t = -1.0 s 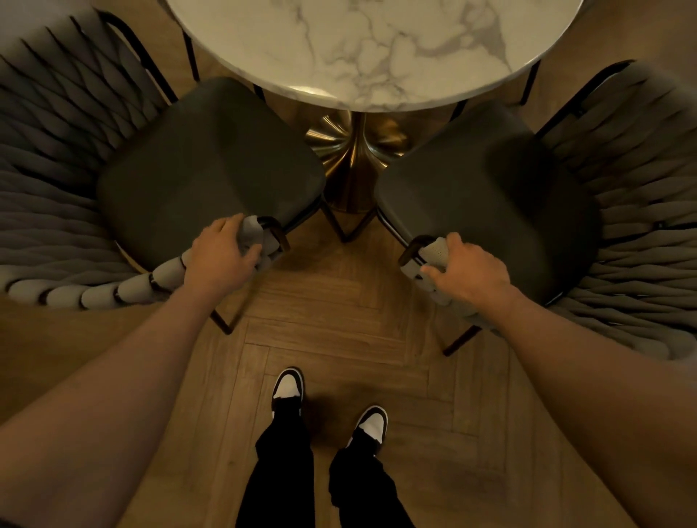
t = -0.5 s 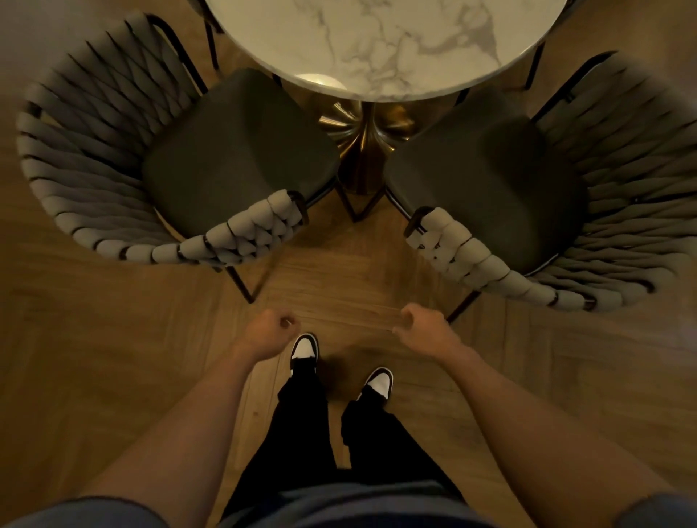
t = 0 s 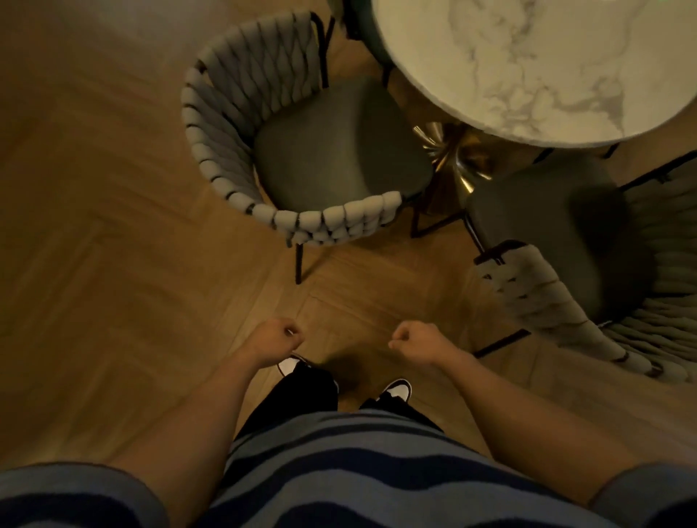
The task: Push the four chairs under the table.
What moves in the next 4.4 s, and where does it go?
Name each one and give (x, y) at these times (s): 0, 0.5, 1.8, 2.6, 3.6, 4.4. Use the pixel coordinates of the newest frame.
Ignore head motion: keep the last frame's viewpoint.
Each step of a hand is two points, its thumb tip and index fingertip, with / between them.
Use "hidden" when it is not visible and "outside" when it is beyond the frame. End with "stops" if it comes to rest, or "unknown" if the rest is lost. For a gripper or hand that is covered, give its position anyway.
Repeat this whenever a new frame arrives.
woven-back chair with grey seat: (310, 152) (310, 152) (310, 152) (310, 152) (328, 149) (329, 154)
woven-back chair with green seat: (365, 27) (365, 27) (365, 27) (365, 27) outside outside
left hand: (302, 336)/(302, 340) (150, 354)/(154, 361) outside outside outside outside
right hand: (390, 343)/(393, 346) (234, 310)/(242, 311) (84, 71)/(100, 80) (179, 5)/(186, 17) (308, 7)/(314, 27) (308, 18)/(313, 34)

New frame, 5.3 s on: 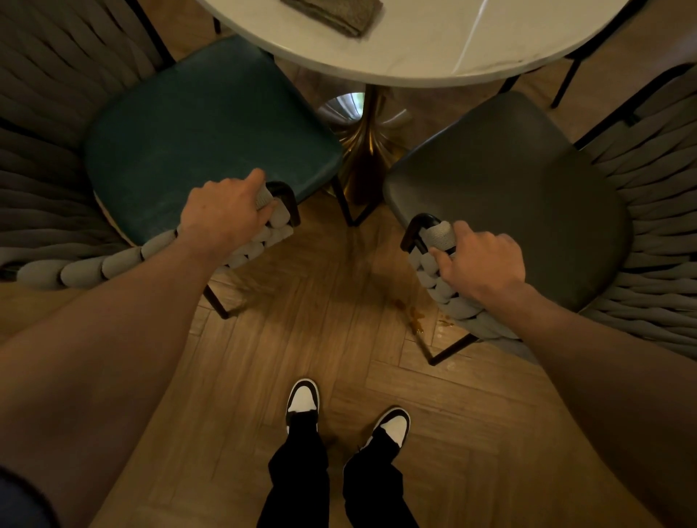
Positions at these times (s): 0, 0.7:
woven-back chair with grey seat: (539, 216) (559, 219)
left hand: (272, 200)/(256, 184) (250, 228)/(245, 197)
right hand: (433, 244)/(453, 232) (442, 258)/(459, 235)

